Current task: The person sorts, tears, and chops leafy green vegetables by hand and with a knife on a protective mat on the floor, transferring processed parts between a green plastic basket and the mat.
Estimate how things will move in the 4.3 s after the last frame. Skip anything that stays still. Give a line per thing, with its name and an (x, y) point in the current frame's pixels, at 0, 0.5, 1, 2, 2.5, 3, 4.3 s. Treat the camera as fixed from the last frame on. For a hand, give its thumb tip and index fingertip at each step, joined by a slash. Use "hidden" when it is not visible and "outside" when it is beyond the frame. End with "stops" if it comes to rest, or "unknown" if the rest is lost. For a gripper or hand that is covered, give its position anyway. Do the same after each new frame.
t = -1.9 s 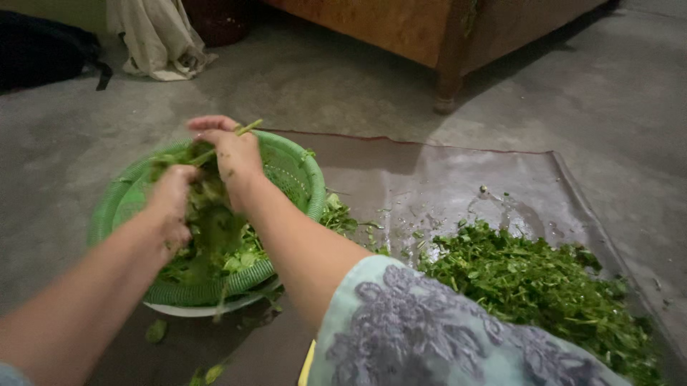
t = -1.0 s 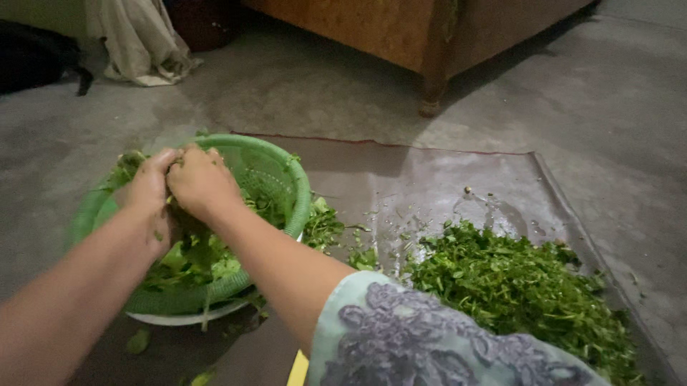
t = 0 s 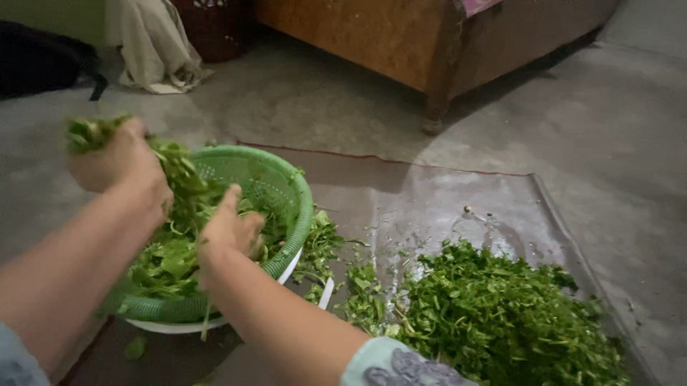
bunch of leafy greens: (156, 161) (181, 171) (208, 194) (195, 200) (173, 192) (162, 196) (176, 174)
left hand: (137, 136)/(93, 143) (195, 147)/(192, 154) (228, 172)/(237, 186) (206, 180)/(194, 188) (182, 168)/(180, 179) (165, 168)/(164, 176) (174, 127)/(189, 145)
right hand: (234, 188)/(252, 221) (206, 142)/(193, 160) (235, 126)/(245, 130) (211, 240)/(210, 192) (268, 138)/(271, 181) (208, 176)/(216, 180) (189, 146)/(186, 132)

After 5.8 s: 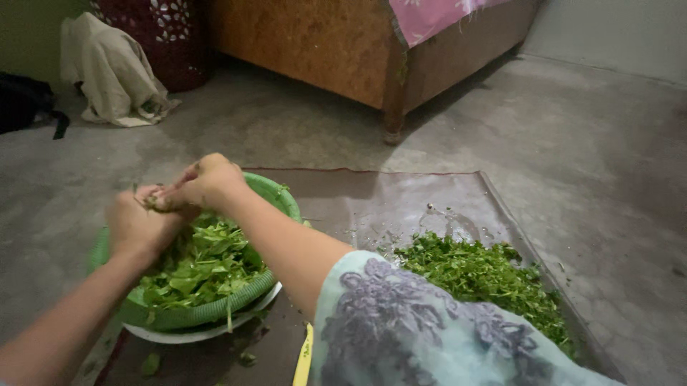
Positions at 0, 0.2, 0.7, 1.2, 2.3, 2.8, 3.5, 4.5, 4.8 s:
bunch of leafy greens: (159, 204) (168, 210) (178, 205) (191, 204) (184, 201) (183, 202) (177, 213) (293, 185) (320, 164)
yellow-handled knife: (306, 348) (306, 348) (306, 348) (306, 348) (306, 348) (306, 348) (306, 348) (328, 327) (379, 240)
green plastic basket: (195, 252) (195, 252) (195, 252) (195, 252) (195, 252) (195, 252) (195, 247) (223, 226) (223, 226)
left hand: (192, 202)/(178, 213) (204, 210)/(183, 198) (206, 215)/(187, 210) (217, 207)/(196, 210) (202, 203)/(193, 198) (203, 208)/(183, 211) (193, 225)/(172, 207) (314, 177)/(302, 179) (324, 138)/(320, 150)
right hand: (159, 204)/(179, 193) (163, 210)/(184, 203) (171, 208)/(185, 198) (190, 200)/(193, 190) (191, 211)/(198, 203) (171, 183)/(184, 183) (283, 222)/(282, 217) (340, 268)/(345, 273) (371, 212)/(337, 231)

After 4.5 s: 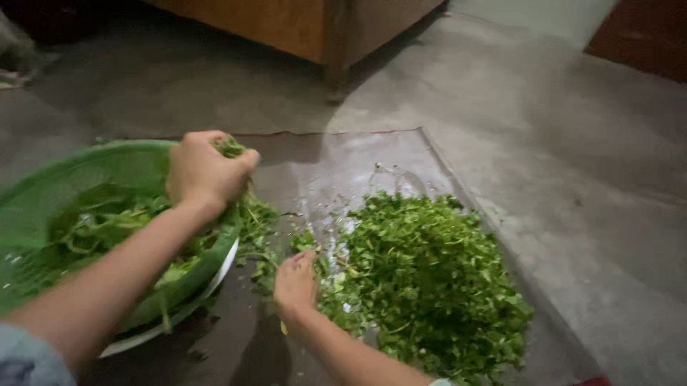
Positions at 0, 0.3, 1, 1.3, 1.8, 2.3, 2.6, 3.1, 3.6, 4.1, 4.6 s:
bunch of leafy greens: (228, 166) (258, 139) (407, 172) (420, 175) (354, 139) (317, 128) (358, 147) (440, 143) (452, 109) (456, 134) (449, 167)
yellow-handled knife: (284, 325) (330, 225) (517, 147) (672, 166) (507, 203) hidden hidden hidden hidden hidden hidden
left hand: (252, 155)/(239, 158) (259, 108)/(257, 122) (426, 150)/(403, 148) (409, 140)/(397, 152) (357, 102)/(348, 110) (305, 88)/(293, 100) (347, 125)/(342, 136) (437, 123)/(427, 130) (489, 102)/(461, 111) (482, 112)/(489, 121) (466, 151)/(451, 156)
right hand: (294, 253)/(300, 257) (321, 189)/(286, 213) (426, 150)/(418, 156) (467, 152)/(452, 162) (407, 201)/(400, 201) (359, 150)/(331, 161) (377, 140)/(379, 138) (464, 136)/(456, 125) (507, 103)/(464, 119) (498, 96)/(458, 129) (468, 130)/(426, 152)

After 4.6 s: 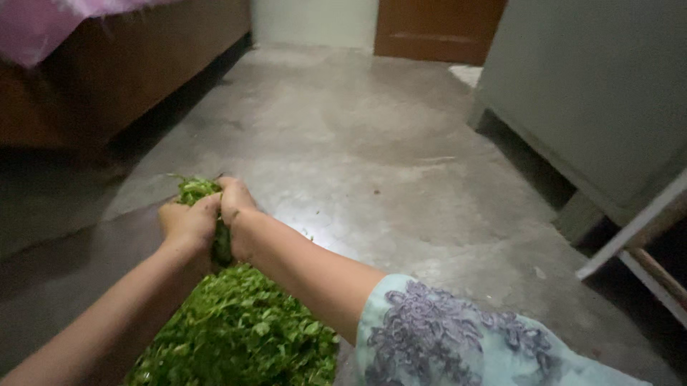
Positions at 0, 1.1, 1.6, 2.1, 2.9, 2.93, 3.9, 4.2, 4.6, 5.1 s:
bunch of leafy greens: (213, 214) outside (105, 291) (153, 263) (144, 291) (146, 291) (155, 271) (130, 284) (114, 302) (135, 306)
yellow-handled knife: hidden outside (138, 265) (144, 239) (184, 318) (185, 318) (189, 304) (163, 245) (117, 261) (125, 264)
left hand: (222, 194)/(214, 201) outside (133, 284)/(115, 280) (173, 274)/(154, 273) (140, 290)/(120, 293) (137, 288)/(121, 290) (156, 281)/(140, 285) (156, 273)/(156, 261) (122, 278)/(148, 292) (165, 297)/(173, 290)
right hand: (210, 175)/(187, 205) outside (127, 271)/(138, 284) (127, 272)/(184, 286) (145, 262)/(160, 301) (145, 263)/(160, 302) (159, 242)/(168, 279) (153, 243)/(182, 269) (127, 271)/(154, 280) (141, 269)/(153, 278)

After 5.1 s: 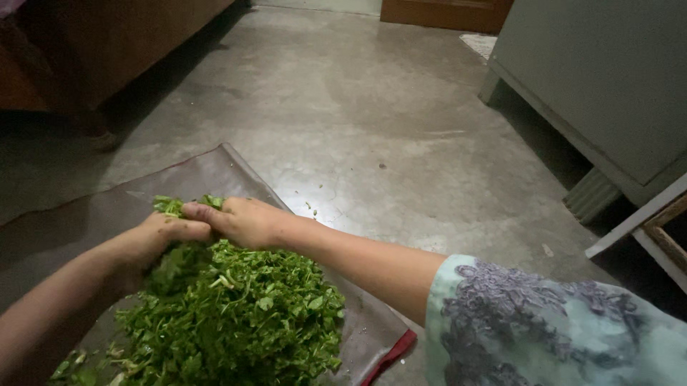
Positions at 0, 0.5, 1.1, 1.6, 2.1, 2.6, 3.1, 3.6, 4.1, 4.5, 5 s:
bunch of leafy greens: (180, 247) (188, 237) (204, 233) (198, 226) (167, 235) (173, 225) (173, 232) (168, 232) (167, 234) (158, 238) (186, 247)
yellow-handled knife: (172, 206) (187, 204) (203, 203) (243, 254) (223, 207) (179, 192) (166, 195) (172, 186) (154, 193) (152, 196) (183, 208)
left hand: (209, 239)/(213, 235) (223, 223)/(213, 229) (222, 215)/(212, 222) (195, 227)/(150, 178) (195, 228)/(147, 182) (189, 177)/(197, 223) (192, 188)/(212, 222) (199, 219)/(197, 219) (201, 219)/(203, 216) (187, 228)/(190, 225) (213, 228)/(205, 226)
right hand: (191, 209)/(193, 222) (185, 199)/(225, 234) (197, 199)/(241, 245) (194, 205)/(208, 246) (198, 180)/(220, 228) (194, 220)/(240, 235) (188, 205)/(230, 222) (185, 206)/(236, 223) (173, 199)/(223, 227) (171, 199)/(214, 230) (180, 196)/(223, 234)

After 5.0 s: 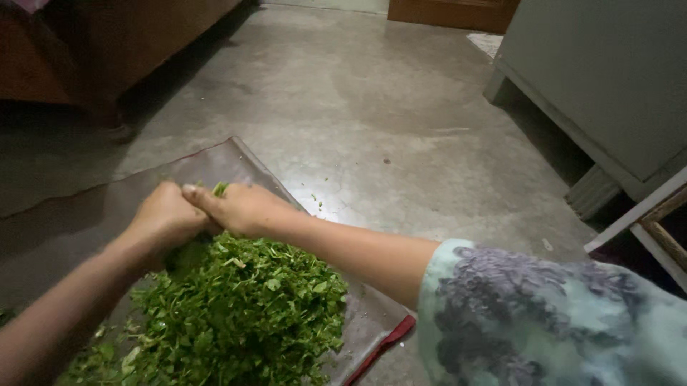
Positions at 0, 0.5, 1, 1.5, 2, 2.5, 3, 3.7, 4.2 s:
bunch of leafy greens: (191, 241) (194, 256) (203, 220) (204, 190) (169, 204) (181, 198) (202, 211) (195, 197) (194, 217)
yellow-handled knife: (189, 203) (213, 213) (241, 264) (234, 226) (221, 225) (192, 180) (190, 192) (190, 183) (225, 250)
left hand: (217, 223)/(209, 221) (223, 241)/(200, 229) (214, 185)/(212, 187) (223, 166)/(215, 183) (184, 196)/(169, 194) (205, 205)/(198, 209) (223, 224)/(221, 223) (186, 197)/(193, 205) (192, 221)/(179, 220)
right hand: (185, 191)/(228, 229) (189, 187)/(206, 226) (202, 220)/(212, 244) (212, 212)/(210, 222) (210, 209)/(213, 224) (189, 188)/(213, 208) (191, 204)/(208, 213) (182, 185)/(220, 230) (194, 192)/(205, 231)

